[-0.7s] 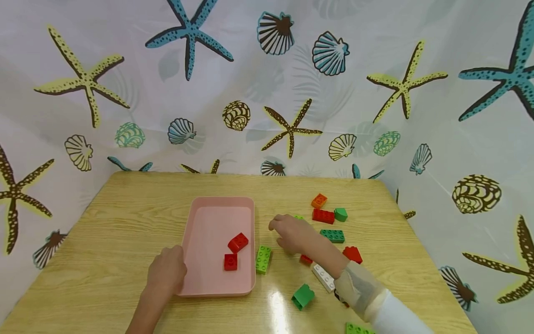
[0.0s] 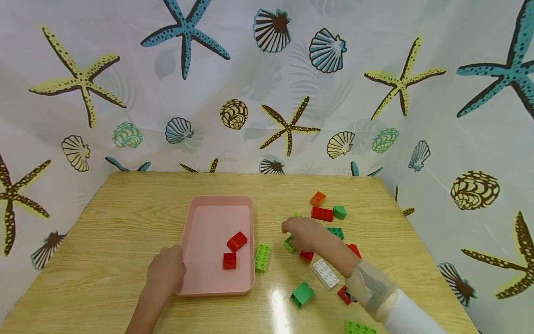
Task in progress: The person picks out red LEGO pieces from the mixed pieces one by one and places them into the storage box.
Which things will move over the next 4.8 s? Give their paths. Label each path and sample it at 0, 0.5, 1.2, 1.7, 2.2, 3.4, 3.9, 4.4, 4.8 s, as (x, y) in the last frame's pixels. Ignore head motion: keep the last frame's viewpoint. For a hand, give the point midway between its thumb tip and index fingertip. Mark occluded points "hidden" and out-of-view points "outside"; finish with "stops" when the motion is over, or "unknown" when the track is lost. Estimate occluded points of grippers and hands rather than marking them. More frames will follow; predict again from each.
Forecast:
red LEGO brick: (306, 255) (306, 255) (306, 255) (308, 251) (307, 251) (306, 242) (297, 236) (289, 230) (283, 227)
right hand: (289, 234) (299, 236) (310, 240) (309, 247) (308, 249) (307, 239) (299, 231) (293, 226) (286, 223)

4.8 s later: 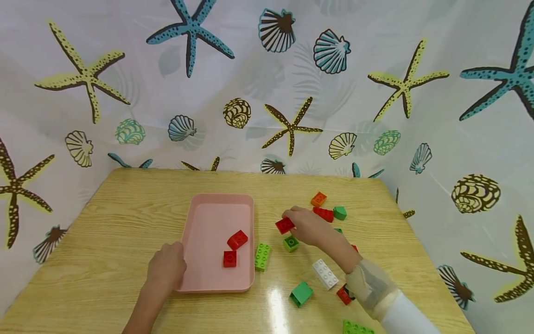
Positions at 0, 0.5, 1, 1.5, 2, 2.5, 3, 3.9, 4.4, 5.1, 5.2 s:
red LEGO brick: (285, 225) (277, 221) (271, 220) (265, 218) (257, 218) (252, 219) (246, 220) (242, 220) stops
right hand: (287, 222) (281, 219) (275, 217) (269, 215) (261, 216) (257, 216) (252, 216) (247, 215) (246, 213) (244, 216) (243, 217)

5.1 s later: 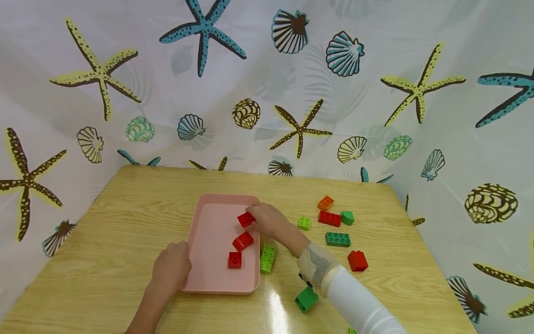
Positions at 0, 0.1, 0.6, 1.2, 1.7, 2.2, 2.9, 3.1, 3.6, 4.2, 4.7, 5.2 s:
right hand: (251, 217) (250, 218) (249, 219) (250, 219) (250, 219) (248, 216) (250, 212) (254, 211) (264, 211) (272, 212) (283, 213) (293, 214)

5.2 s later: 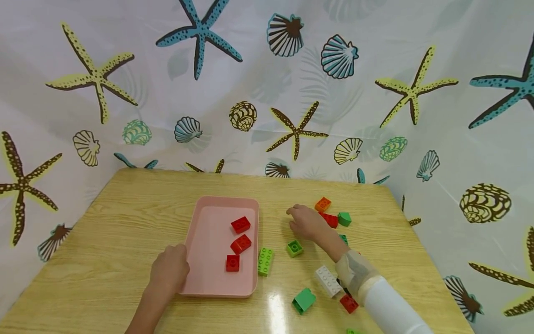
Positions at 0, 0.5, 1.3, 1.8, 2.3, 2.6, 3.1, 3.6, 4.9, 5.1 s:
long red LEGO brick: (330, 220) (330, 220) (330, 220) (330, 220) (330, 220) (330, 220) (322, 217) stops
right hand: (290, 215) (298, 216) (307, 217) (314, 216) (317, 215) (320, 215) stops

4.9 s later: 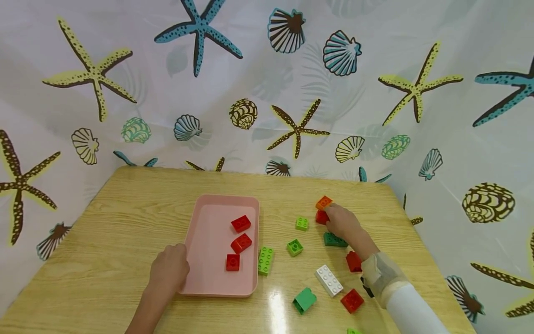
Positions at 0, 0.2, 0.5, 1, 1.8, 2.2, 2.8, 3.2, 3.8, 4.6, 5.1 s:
long red LEGO brick: (322, 217) (322, 216) (318, 213) (312, 210) (299, 210) (292, 210) (278, 210) (269, 212) (259, 217) (246, 226) (236, 232)
right hand: (324, 214) (324, 213) (320, 211) (314, 207) (301, 209) (295, 207) (282, 207) (273, 209) (264, 213) (252, 223) (243, 226)

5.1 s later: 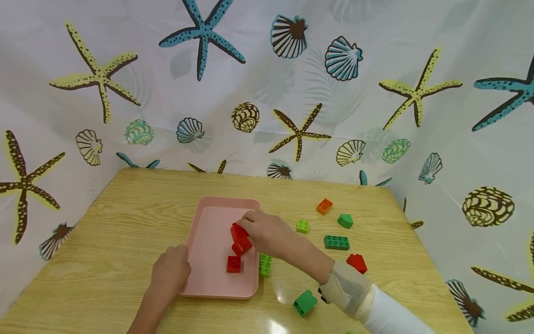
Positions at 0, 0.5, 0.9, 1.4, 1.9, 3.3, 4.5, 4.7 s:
long red LEGO brick: (239, 233) (228, 241) (219, 246) (211, 256) (207, 260) (203, 271) stops
right hand: (247, 227) (237, 235) (229, 240) (222, 250) (216, 251) (212, 259) (208, 264) (208, 265)

